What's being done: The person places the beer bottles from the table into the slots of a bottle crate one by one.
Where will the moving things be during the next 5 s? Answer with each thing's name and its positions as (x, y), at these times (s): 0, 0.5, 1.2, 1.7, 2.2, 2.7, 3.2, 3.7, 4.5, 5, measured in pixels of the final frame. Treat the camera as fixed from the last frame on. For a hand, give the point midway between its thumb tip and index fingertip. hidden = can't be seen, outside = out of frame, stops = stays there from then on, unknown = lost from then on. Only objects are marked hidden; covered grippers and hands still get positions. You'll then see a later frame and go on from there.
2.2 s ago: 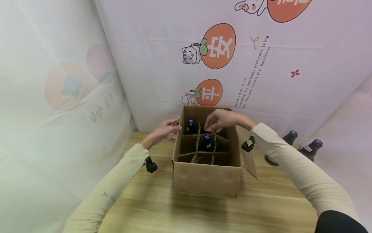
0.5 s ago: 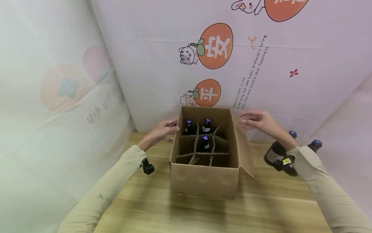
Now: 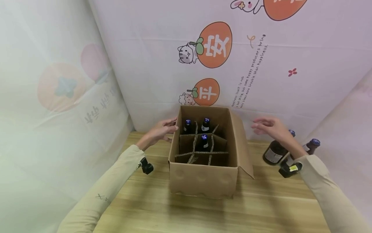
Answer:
brown beer bottle with blue cap: (277, 149) (277, 149) (279, 148) (275, 148) (274, 148) (270, 148) (264, 149) stops
right hand: (259, 123) (273, 128) (293, 131) (288, 133) (286, 133) (281, 136) (275, 135) (271, 135) (272, 133) (275, 132)

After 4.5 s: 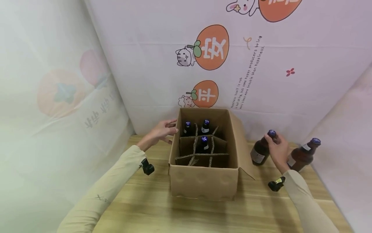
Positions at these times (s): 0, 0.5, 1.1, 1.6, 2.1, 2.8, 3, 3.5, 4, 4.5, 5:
brown beer bottle with blue cap: (262, 149) (264, 149) (266, 149) (268, 140) (270, 128) (259, 112) (254, 109) (224, 116) (210, 121) (197, 120) (188, 129)
right hand: (272, 133) (275, 132) (278, 131) (282, 119) (282, 105) (283, 87) (274, 83) (238, 87) (218, 93) (203, 92) (191, 104)

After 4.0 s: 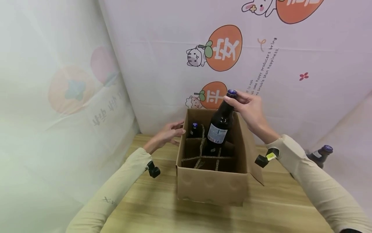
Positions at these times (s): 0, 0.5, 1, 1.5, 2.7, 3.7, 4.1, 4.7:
brown beer bottle with blue cap: (220, 124) (207, 123) (196, 131) (195, 134) (193, 149) stops
right hand: (230, 95) (215, 94) (201, 105) (199, 110) (198, 136) (219, 131) (227, 130) (234, 129)

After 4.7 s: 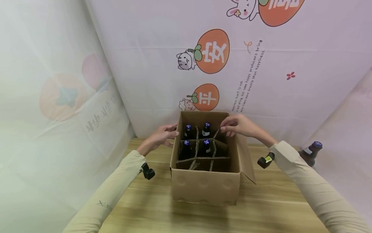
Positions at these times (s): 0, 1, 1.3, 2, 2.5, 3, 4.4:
brown beer bottle with blue cap: (307, 157) (307, 157) (307, 157) (307, 157) (307, 157) (307, 157) (297, 160)
right hand: (225, 129) (242, 128) (251, 129) (265, 132) (273, 134) (284, 134) (312, 143)

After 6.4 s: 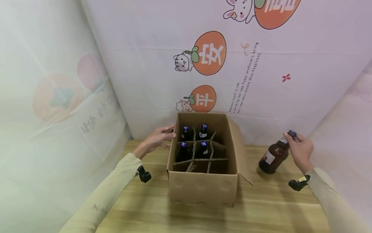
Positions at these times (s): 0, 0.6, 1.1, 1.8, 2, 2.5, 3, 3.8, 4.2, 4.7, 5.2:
brown beer bottle with blue cap: (275, 156) (273, 142) (269, 134) (261, 120) (258, 118) (244, 115) (235, 122) (202, 152) (200, 155) (198, 162) (199, 167)
right hand: (291, 134) (290, 120) unknown

